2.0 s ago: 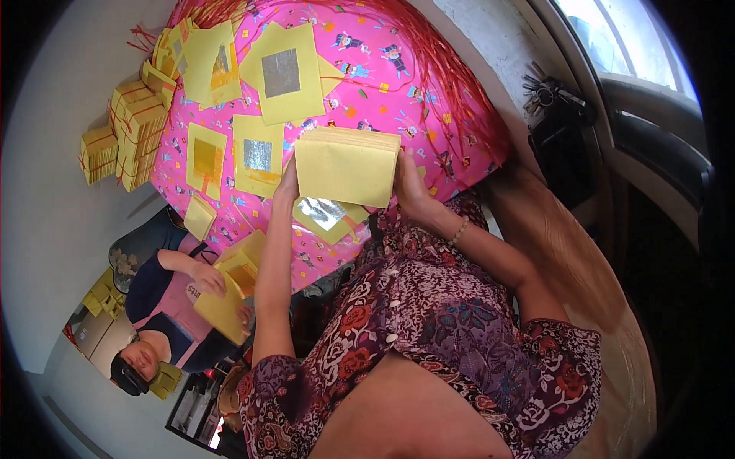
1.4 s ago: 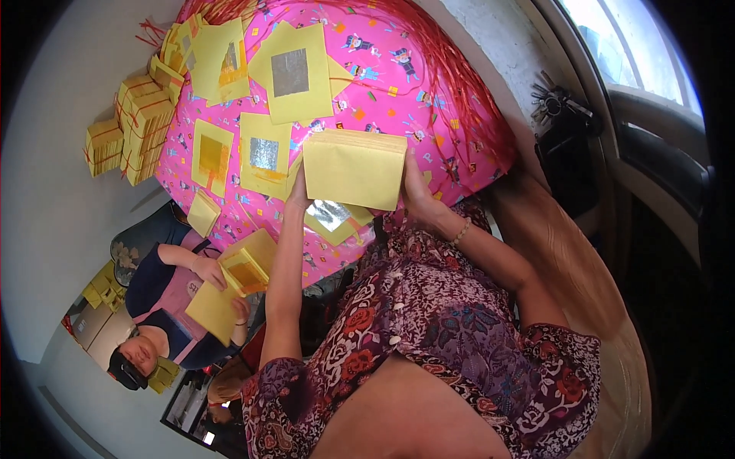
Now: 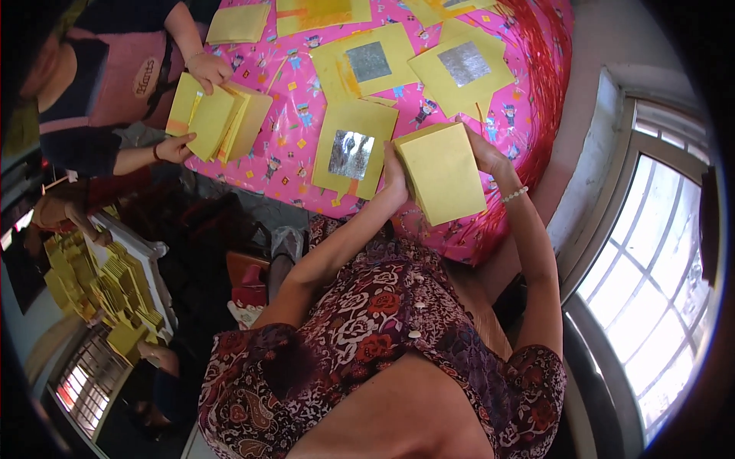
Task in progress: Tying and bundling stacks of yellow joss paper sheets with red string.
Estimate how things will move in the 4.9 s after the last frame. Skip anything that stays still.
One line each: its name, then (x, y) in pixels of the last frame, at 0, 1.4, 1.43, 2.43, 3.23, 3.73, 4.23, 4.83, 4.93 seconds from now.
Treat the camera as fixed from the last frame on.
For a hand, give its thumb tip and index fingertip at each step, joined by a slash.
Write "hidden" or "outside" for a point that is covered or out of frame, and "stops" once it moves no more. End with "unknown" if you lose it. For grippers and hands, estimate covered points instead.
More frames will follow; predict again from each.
stack of folded yellow joss paper: (440, 172) (451, 181) (452, 182) (448, 191) (454, 190) (458, 191) (451, 189) (458, 190) (458, 190)
left hand: (386, 139)/(413, 138) (436, 155)/(418, 130) (440, 163)/(420, 133) (443, 199)/(421, 159) (448, 202)/(429, 162) (450, 209)/(422, 158) (446, 197)/(424, 157) (451, 204)/(426, 156) (452, 206)/(427, 157)
right hand: (456, 117)/(434, 132) (487, 150)/(480, 147) (486, 152)/(480, 147) (487, 163)/(478, 161) (492, 155)/(478, 151) (491, 154)/(469, 156) (489, 148)/(469, 149) stops

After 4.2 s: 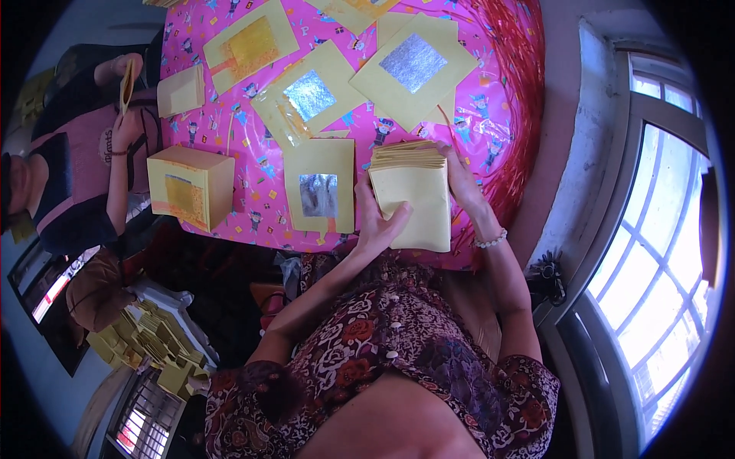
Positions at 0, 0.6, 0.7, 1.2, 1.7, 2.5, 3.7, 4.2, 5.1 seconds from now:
stack of folded yellow joss paper: (411, 196) (417, 196) (418, 196) (417, 196) (420, 198) stops
left hand: (407, 206)/(377, 171) (414, 212)/(376, 173) (415, 213)/(377, 173) (412, 213)/(378, 177) (412, 216)/(373, 173) (418, 219)/(380, 174) (422, 215)/(385, 168) (424, 214)/(385, 166) (419, 205)/(382, 160)
right hand: (442, 144)/(424, 148) (445, 142)/(424, 153) (444, 143)/(425, 154) (446, 145)/(427, 151) (451, 145)/(431, 153) (433, 143)/(413, 160) (393, 160)/(402, 167) (393, 160)/(401, 168) (389, 154)/(395, 159)

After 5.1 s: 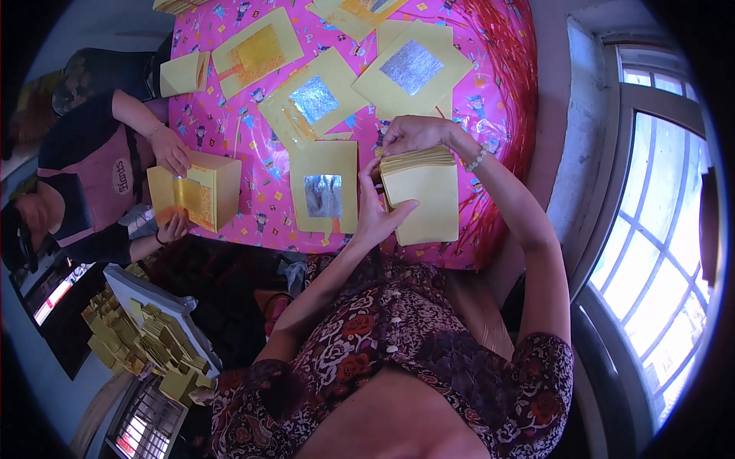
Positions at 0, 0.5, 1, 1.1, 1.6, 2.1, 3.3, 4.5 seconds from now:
stack of folded yellow joss paper: (420, 194) (418, 190) (417, 184) (417, 183) (414, 186) (413, 187) (408, 164) (408, 167)
left hand: (415, 201)/(378, 159) (409, 187)/(374, 149) (404, 175)/(371, 146) (405, 174)/(375, 149) (410, 190)/(376, 160) (412, 194)/(384, 165) (394, 147)/(389, 141) (367, 157)/(337, 134)
right hand: (384, 152)/(391, 158) (457, 147)/(446, 139) (430, 168)/(432, 151) (430, 167)/(433, 150) (436, 183)/(440, 165) (439, 188)/(445, 170) (421, 141)/(408, 145) (486, 103)/(491, 102)

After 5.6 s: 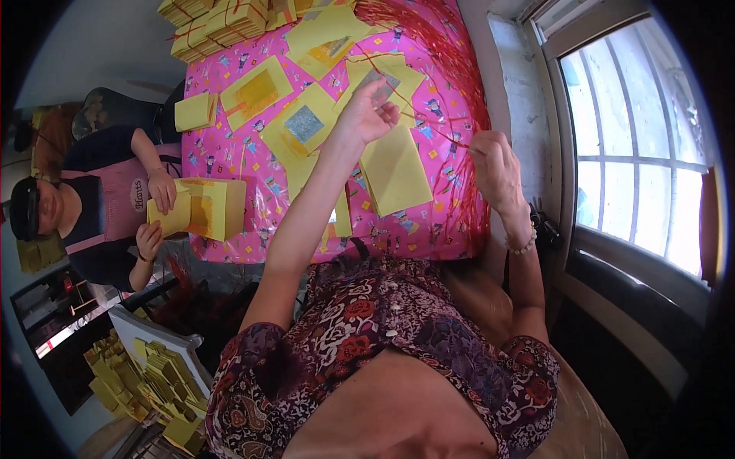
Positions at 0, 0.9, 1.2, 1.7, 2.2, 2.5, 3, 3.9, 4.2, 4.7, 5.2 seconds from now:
stack of folded yellow joss paper: (393, 170) (393, 170) (393, 170) (393, 170) (393, 170) (393, 170) (393, 170) (400, 177) (402, 178) (407, 182) (413, 158)
red plastic string: (427, 124) (441, 109) (399, 143) (400, 159) (398, 163) (401, 170) (405, 177) (411, 181) (411, 181) (415, 189) (371, 170)
left hand: (378, 74)/(391, 91) (397, 90)/(418, 89) (335, 139)/(352, 130) (340, 165)/(349, 159) (357, 172)/(365, 171) (362, 174)/(367, 177) (361, 177)/(368, 180) (365, 181)/(374, 179) (366, 179)/(373, 181) (371, 175)/(380, 172) (356, 138)/(370, 135)
right hand: (474, 149)/(476, 145) (473, 105)/(457, 98) (451, 130)/(441, 135) (445, 141)/(441, 151) (428, 148)/(425, 154) (421, 155)/(418, 160) (422, 160)/(421, 167) (423, 168)/(421, 163) (423, 168)/(420, 161) (425, 167)/(424, 159) (447, 143)/(444, 138)

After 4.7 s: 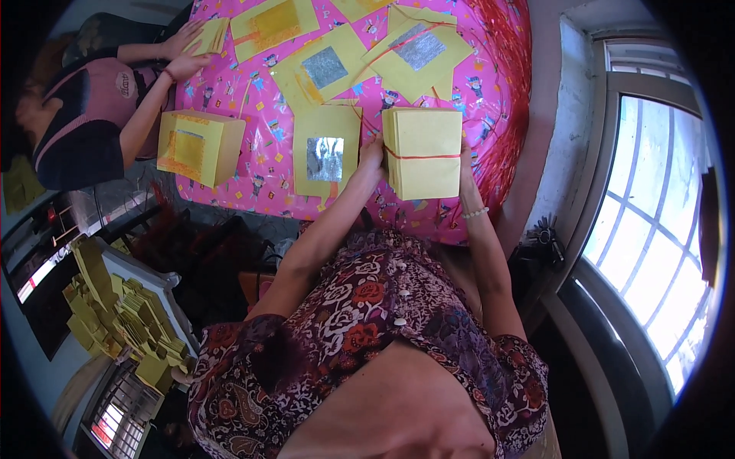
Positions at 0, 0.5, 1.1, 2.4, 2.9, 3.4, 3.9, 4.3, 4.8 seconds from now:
stack of folded yellow joss paper: (423, 153) (448, 143) (441, 161) (405, 142) stops
red plastic string: (425, 157) (390, 136) (369, 86) (409, 137) (417, 128) (416, 142) (415, 146) (412, 148) (397, 144)
left hand: (381, 133)/(390, 130) (382, 99)/(397, 98) (378, 89)/(393, 92) (387, 145)/(393, 141) (407, 131)/(411, 124) (408, 133)/(416, 124) (412, 135)/(417, 131) (401, 125)/(410, 119) (397, 115)/(404, 107)
right hand: (441, 138)/(441, 128) (477, 126)/(475, 121) (488, 128)/(481, 128) (437, 139)/(439, 143) (416, 139)/(424, 136) (407, 157)/(421, 144) (419, 142)/(433, 135) (426, 158)/(423, 161) (403, 170)/(399, 173)

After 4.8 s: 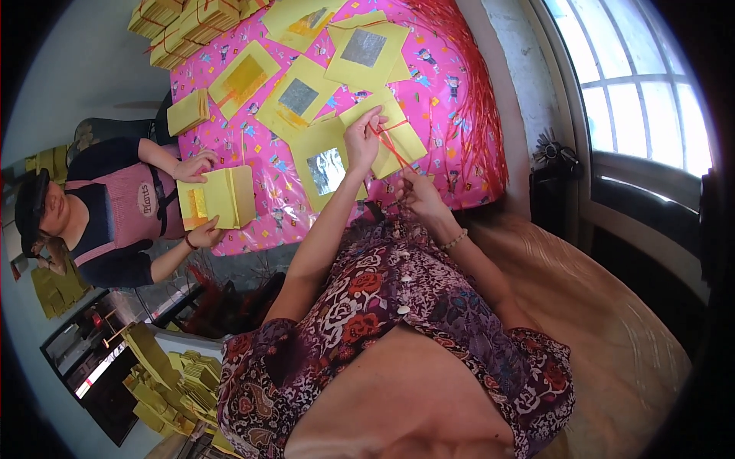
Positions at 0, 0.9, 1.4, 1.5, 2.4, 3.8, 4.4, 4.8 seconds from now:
stack of folded yellow joss paper: (384, 133) (384, 133) (385, 135) (381, 137) (391, 138) (401, 141) stops
red plastic string: (388, 145) (383, 132) (384, 140) (380, 143) (387, 150) (396, 131) stops
left hand: (376, 117)/(380, 107) (348, 78)/(352, 77) (362, 95)/(361, 99) (358, 101)/(356, 106) (362, 101)/(371, 103) (424, 141)/(428, 135) (434, 126)/(435, 124) (440, 131)/(433, 135)
right hand: (405, 168)/(402, 173) (405, 169)/(401, 172) (406, 175)/(403, 177) (403, 173)/(402, 179) (429, 160)/(425, 164) (444, 132)/(440, 123) (449, 134)/(449, 127) (441, 123)/(440, 118)

